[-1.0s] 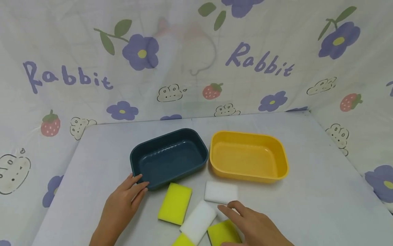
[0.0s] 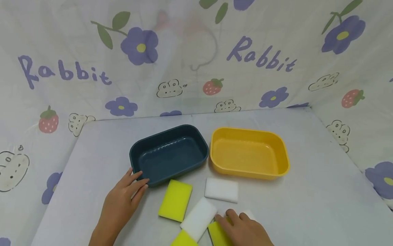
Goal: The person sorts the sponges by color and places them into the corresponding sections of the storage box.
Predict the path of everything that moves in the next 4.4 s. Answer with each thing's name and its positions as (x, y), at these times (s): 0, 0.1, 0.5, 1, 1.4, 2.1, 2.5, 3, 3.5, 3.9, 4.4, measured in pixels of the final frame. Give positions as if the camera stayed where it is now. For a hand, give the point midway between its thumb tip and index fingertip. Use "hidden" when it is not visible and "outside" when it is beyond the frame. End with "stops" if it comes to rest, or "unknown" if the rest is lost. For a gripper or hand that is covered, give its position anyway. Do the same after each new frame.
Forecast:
yellow sponge: (219, 235) (219, 235) (216, 237) (217, 235) (220, 231) (211, 231) (209, 214) (203, 194) (187, 184) (182, 175) (174, 166)
right hand: (216, 226) (214, 228) (211, 229) (217, 228) (216, 222) (206, 223) (210, 206) (204, 190) (189, 178) (184, 170) (178, 162)

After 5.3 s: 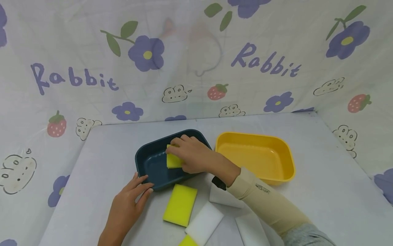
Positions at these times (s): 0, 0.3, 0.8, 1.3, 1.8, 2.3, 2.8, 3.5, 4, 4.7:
yellow sponge: (175, 159) (172, 160) (168, 165) (163, 172) (160, 174) (157, 176) (157, 176) (162, 173) stops
right hand: (180, 154) (178, 155) (174, 161) (168, 167) (165, 169) (162, 172) (162, 172) (160, 167) (163, 170) (158, 224)

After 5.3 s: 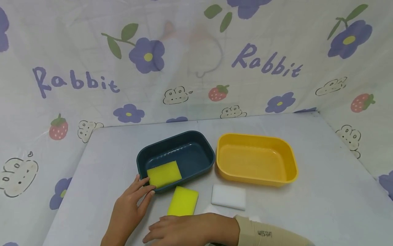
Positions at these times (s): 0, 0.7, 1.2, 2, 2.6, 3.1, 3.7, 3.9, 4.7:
right hand: (161, 244) outside unknown

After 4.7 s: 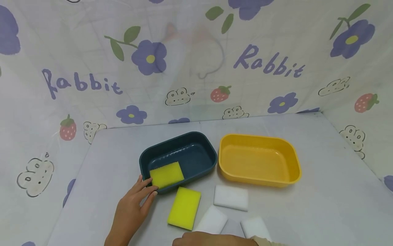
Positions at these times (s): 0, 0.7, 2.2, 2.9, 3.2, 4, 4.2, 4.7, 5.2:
yellow sponge: hidden (171, 238) (179, 180) (176, 165) (176, 160) (180, 153) (180, 152) (182, 151) (183, 154)
right hand: outside (175, 234) (182, 176) (180, 161) (180, 157) (183, 150) (184, 149) (186, 148) (188, 151)

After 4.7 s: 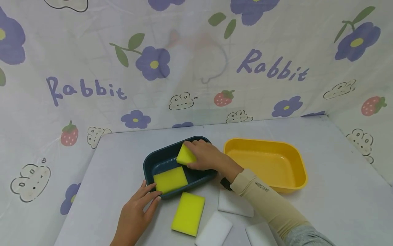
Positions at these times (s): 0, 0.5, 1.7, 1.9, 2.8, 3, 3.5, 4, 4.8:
yellow sponge: (186, 156) (186, 159) (185, 162) (185, 162) (188, 163) (193, 163) stops
right hand: (190, 152) (191, 155) (191, 157) (191, 157) (190, 155) (187, 155) (180, 172) (179, 193) (185, 214)

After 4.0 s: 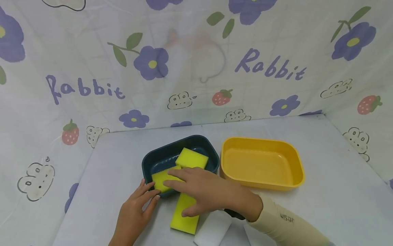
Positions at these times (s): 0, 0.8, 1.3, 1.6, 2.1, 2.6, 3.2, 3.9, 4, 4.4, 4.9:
right hand: (178, 192) (184, 213) (187, 212) (188, 212) (187, 212) (187, 212) (187, 212) (186, 213) (187, 212) (187, 211) (188, 208)

